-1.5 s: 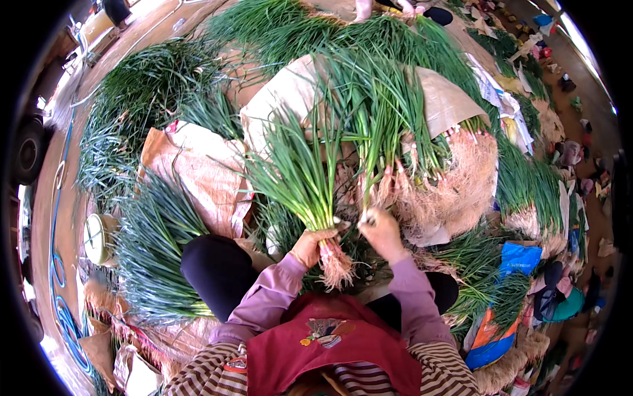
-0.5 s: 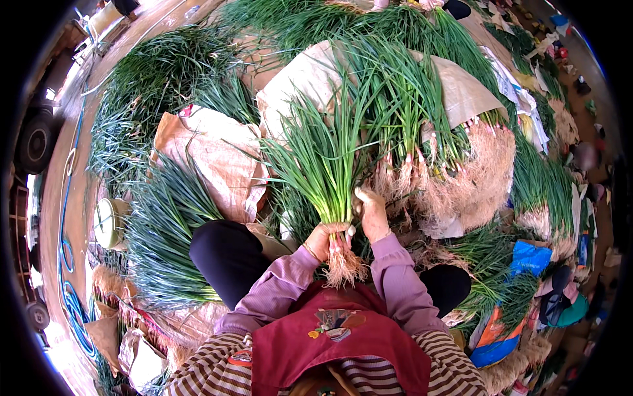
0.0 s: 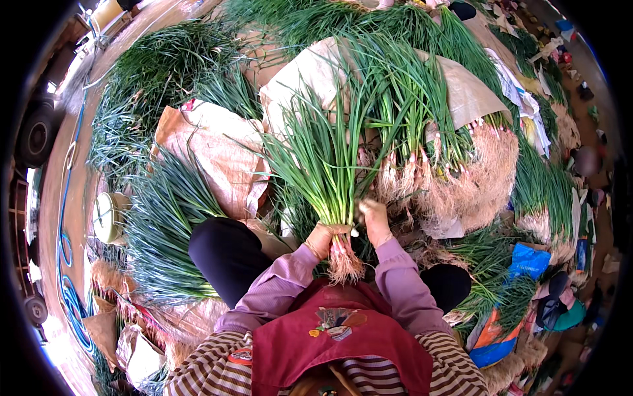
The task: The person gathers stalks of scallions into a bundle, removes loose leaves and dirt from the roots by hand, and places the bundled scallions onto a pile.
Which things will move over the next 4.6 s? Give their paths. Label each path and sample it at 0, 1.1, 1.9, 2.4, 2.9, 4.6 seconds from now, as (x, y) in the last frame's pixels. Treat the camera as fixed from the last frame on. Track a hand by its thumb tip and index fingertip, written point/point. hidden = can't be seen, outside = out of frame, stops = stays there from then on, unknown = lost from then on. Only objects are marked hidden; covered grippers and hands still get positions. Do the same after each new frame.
bundle of scallions: (331, 195) (325, 195) (313, 185) (317, 189) (315, 187) (355, 182)
single scallion stalk: hidden hidden (409, 134) (364, 170) (365, 167) (395, 168)
left hand: (347, 225)/(352, 230) (344, 230)/(342, 232) (340, 223)/(344, 221) (338, 219)/(346, 219) (343, 221)/(347, 215) (350, 225)/(355, 229)
right hand: (358, 202)/(354, 204) (354, 223)/(355, 226) (401, 161)/(417, 154) (356, 230)/(357, 228) (353, 232)/(360, 231) (349, 233)/(348, 233)

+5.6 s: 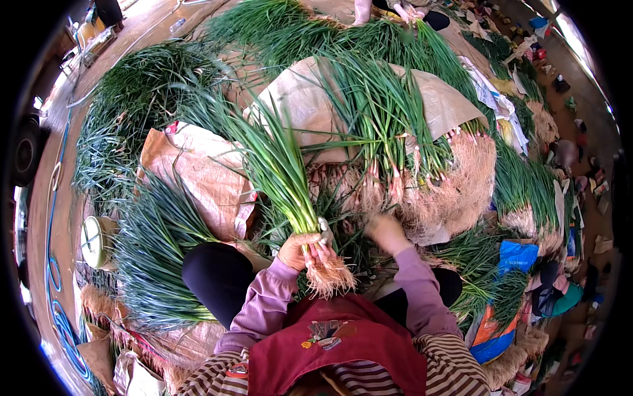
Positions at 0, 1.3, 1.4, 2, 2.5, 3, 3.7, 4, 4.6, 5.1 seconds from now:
bundle of scallions: (295, 203) (310, 210) (310, 210) (314, 215) (314, 217) (313, 213) (312, 216) (313, 211) (295, 211) (285, 206)
left hand: (312, 237)/(320, 227) (330, 243)/(334, 237) (329, 245)/(334, 239) (338, 244)/(341, 249) (338, 249)/(340, 251) (336, 242)/(340, 246) (336, 242)/(339, 246) (334, 237)/(334, 243) (320, 234)/(325, 228) (315, 233)/(318, 222)
right hand: (368, 223)/(371, 214) (361, 195)/(346, 202) (352, 193)/(340, 200) (347, 213)/(344, 215) (340, 240)/(343, 238) (363, 276)/(365, 274) (339, 227)/(336, 225) (337, 219)/(337, 209) (394, 179)/(394, 177) (382, 154)/(384, 150)

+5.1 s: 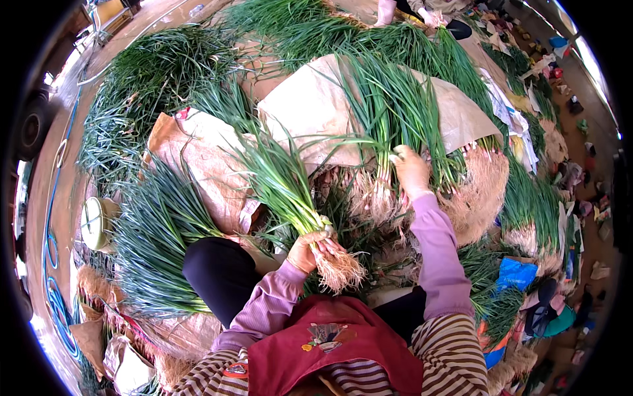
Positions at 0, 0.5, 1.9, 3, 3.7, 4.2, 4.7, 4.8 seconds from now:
bundle of scallions: (296, 205) (326, 215) (319, 214) (330, 216) stops
single scallion stalk: hidden hidden hidden (376, 204) (377, 214) (371, 214) (359, 212) (362, 212)
left hand: (325, 236)/(329, 225) (345, 251)/(354, 243) (339, 248)/(344, 247) (349, 254)/(354, 251) (344, 253)/(353, 246) (346, 251)/(352, 251) stops
right hand: (399, 161)/(401, 157) (365, 224)/(363, 224) (465, 230)/(463, 224) (371, 228)/(375, 229) (397, 237)/(395, 237) (368, 239)/(372, 240) (366, 225)/(358, 231) (363, 220)/(353, 221)

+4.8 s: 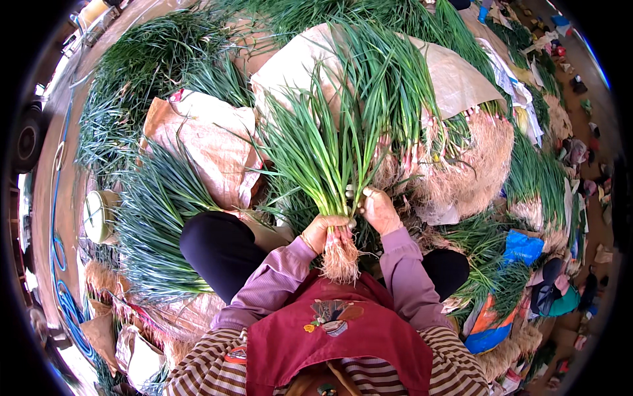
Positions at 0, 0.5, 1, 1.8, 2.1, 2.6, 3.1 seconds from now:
left hand: (344, 220)/(348, 221) (348, 222)/(354, 220) (344, 222)/(349, 222) (343, 216)/(351, 202) (344, 219)/(352, 207) (341, 222)/(350, 218) (338, 228)/(349, 214)
right hand: (362, 187)/(352, 188) (362, 234)/(362, 230) (353, 236)/(355, 232) (364, 220)/(366, 221) (359, 200)/(358, 204) (359, 187)/(351, 190) (424, 177)/(429, 177)

